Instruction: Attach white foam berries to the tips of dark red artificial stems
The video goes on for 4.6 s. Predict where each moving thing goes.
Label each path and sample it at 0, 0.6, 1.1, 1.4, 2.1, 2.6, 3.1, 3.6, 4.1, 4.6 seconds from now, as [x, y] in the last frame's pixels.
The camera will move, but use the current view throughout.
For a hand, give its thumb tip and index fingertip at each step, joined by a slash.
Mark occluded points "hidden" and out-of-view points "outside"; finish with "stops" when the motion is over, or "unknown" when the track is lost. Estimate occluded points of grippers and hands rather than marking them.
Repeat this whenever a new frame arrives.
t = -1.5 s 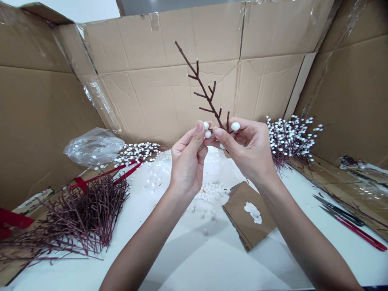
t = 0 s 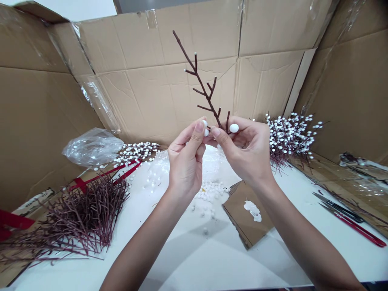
dark red branched stem: [215, 115] [216, 116] [217, 117] [211, 113] [214, 113] [218, 115] [219, 115] [221, 111] [218, 112] [237, 100]
white foam berry: [204, 124] [206, 124] [208, 124] [200, 122] [202, 126] [206, 127] [207, 125] [210, 126] [207, 119] [226, 99]
left hand: [203, 120]/[206, 122] [207, 120]/[207, 122] [204, 120]/[206, 122] [199, 117]/[203, 122] [204, 122]/[204, 132] [211, 124]/[209, 128] [211, 122]/[211, 128] [213, 123]/[213, 127] [200, 116]/[206, 122] [234, 168]/[225, 166]
right hand: [203, 131]/[226, 145] [204, 132]/[223, 146] [205, 130]/[226, 146] [206, 126]/[222, 143] [211, 124]/[228, 142] [212, 125]/[233, 144] [208, 128]/[228, 146] [208, 127]/[228, 147] [212, 121]/[221, 138] [230, 104]/[228, 113]

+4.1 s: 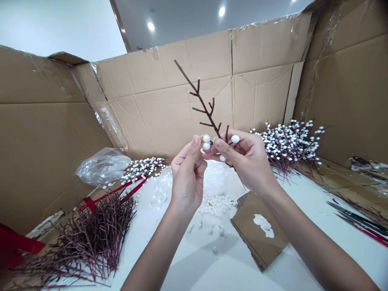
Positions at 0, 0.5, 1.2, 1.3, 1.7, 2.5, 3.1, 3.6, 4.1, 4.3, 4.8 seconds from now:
dark red branched stem: [216, 131] [233, 118] [201, 128] [198, 127] [177, 130] [154, 130] [181, 148] [194, 154] [197, 160] stops
white foam berry: [207, 138] [223, 118] [204, 112] [200, 110] [171, 105] [161, 122] [190, 142] [199, 143] [200, 151] [200, 154] [199, 154]
left hand: [200, 135]/[207, 139] [238, 180]/[229, 178] [229, 160]/[228, 179] [227, 159]/[224, 178] [207, 152]/[206, 172] [160, 131]/[163, 146] [191, 156]/[180, 164] [206, 155]/[195, 166] [213, 165]/[208, 168] [215, 167]/[211, 167] [211, 167]/[209, 165]
right hand: [211, 140]/[221, 154] [227, 122]/[227, 129] [219, 140]/[223, 142] [220, 142]/[224, 143] [200, 181]/[213, 188] [187, 197]/[196, 212] [204, 229]/[213, 231] [211, 148]/[212, 146] [207, 152]/[208, 151] [206, 153]/[207, 153] [205, 154]/[206, 153]

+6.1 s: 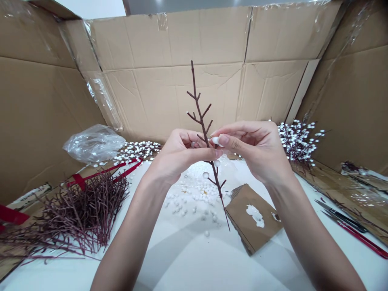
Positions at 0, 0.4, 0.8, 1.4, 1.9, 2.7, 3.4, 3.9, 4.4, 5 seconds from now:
dark red branched stem: [208, 145] [208, 146] [206, 145] [204, 142] [203, 142] [186, 131] [206, 109] [217, 101] [289, 48] [257, 77]
white foam berry: [215, 140] [215, 137] [214, 136] [213, 137] [213, 136] [187, 116] [193, 91] [205, 81] [289, 36] [253, 85]
left hand: [222, 156]/[218, 156] [224, 153]/[215, 155] [227, 154]/[211, 155] [225, 152]/[209, 154] [223, 150]/[208, 153] [200, 128]/[188, 135] [196, 132]/[189, 134] [203, 143]/[207, 135] [207, 159]/[219, 146] [224, 177]/[242, 170]
right hand: [217, 139]/[215, 136] [216, 135]/[216, 135] [214, 135]/[215, 135] [213, 135]/[214, 134] [214, 132]/[214, 134] [213, 183]/[199, 148] [208, 159]/[206, 144] [214, 155]/[213, 145] [230, 126]/[231, 133] [229, 123]/[232, 130]

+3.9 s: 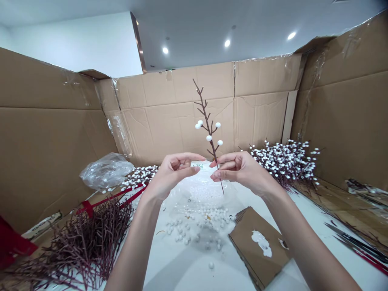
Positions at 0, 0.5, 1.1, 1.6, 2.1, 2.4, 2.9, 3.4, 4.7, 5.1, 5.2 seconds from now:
dark red branched stem: [210, 136] [252, 105] [236, 120] [230, 123] [228, 125] [229, 125] [219, 138] [195, 150] [222, 180] [214, 174] [199, 157]
white foam berry: [201, 123] [250, 99] [234, 125] [226, 129] [225, 133] [226, 131] [219, 121] [186, 143] hidden hidden hidden
left hand: [202, 169]/[205, 162] [207, 182]/[217, 169] [223, 199]/[238, 192] [225, 201]/[238, 194] [225, 201]/[236, 192] [220, 195]/[231, 187] [199, 155]/[205, 158] [192, 150]/[196, 154] [228, 177]/[223, 180] [218, 168]/[213, 172] [206, 156]/[202, 161]
right hand: [210, 179]/[211, 170] [221, 155]/[223, 160] [220, 153]/[224, 158] [215, 160]/[221, 163] [216, 163]/[222, 165] [219, 159]/[225, 163] [213, 174]/[216, 178] [199, 196]/[202, 194] unknown

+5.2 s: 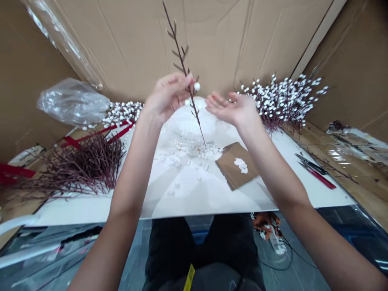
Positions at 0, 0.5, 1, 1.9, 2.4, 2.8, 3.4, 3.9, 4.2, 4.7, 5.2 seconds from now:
dark red branched stem: [187, 78] [159, 71] [129, 62] [161, 77] [158, 65] [169, 69] [188, 92] [193, 95] stops
white foam berry: hidden hidden hidden hidden [137, 49] [155, 57] [180, 68] [186, 73] [185, 75] stops
white foam berry: hidden hidden [156, 197] [193, 75] [178, 150] [176, 155] [219, 60] [218, 57] [214, 61] [213, 64] [212, 66]
right hand: [228, 100]/[216, 94] [154, 213]/[147, 216] [154, 196]/[152, 197] [193, 75]/[189, 57] [177, 154]/[173, 147] [177, 160]/[168, 153] [220, 60]/[221, 57] [218, 56]/[223, 58] [215, 62]/[219, 62] [212, 62]/[216, 69] [212, 65]/[214, 68]

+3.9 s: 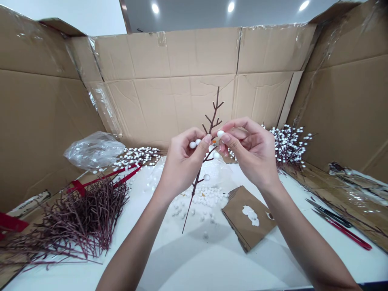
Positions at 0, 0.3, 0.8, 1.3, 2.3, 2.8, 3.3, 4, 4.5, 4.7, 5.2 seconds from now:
dark red branched stem: [203, 155] [203, 155] [204, 154] [203, 153] [202, 152] [202, 151] [203, 151] [202, 154] [177, 137] stops
white foam berry: [198, 141] [197, 142] [197, 142] [197, 142] [196, 142] [196, 142] [196, 141] [196, 142] [191, 136] [189, 133] [185, 128]
white foam berry: [221, 134] [218, 136] [217, 136] [216, 136] [213, 138] [212, 140] [211, 140] [213, 138] [173, 117] [171, 117] [171, 120]
left hand: [215, 137]/[211, 150] [213, 138]/[210, 150] [212, 139]/[212, 151] [211, 139]/[211, 153] [209, 139]/[210, 153] [208, 140]/[209, 153] [207, 139]/[208, 153] [211, 138]/[208, 153] [179, 121]/[178, 128] [179, 123]/[176, 127] [158, 112]/[182, 117]
right hand: [220, 134]/[224, 134] [218, 136]/[221, 136] [216, 135]/[219, 138] [216, 136]/[218, 137] [213, 140]/[216, 140] [212, 141]/[215, 141] [212, 142]/[214, 143] [212, 140]/[213, 138] [200, 204]/[186, 191] [182, 199]/[182, 204] [182, 202]/[187, 201]

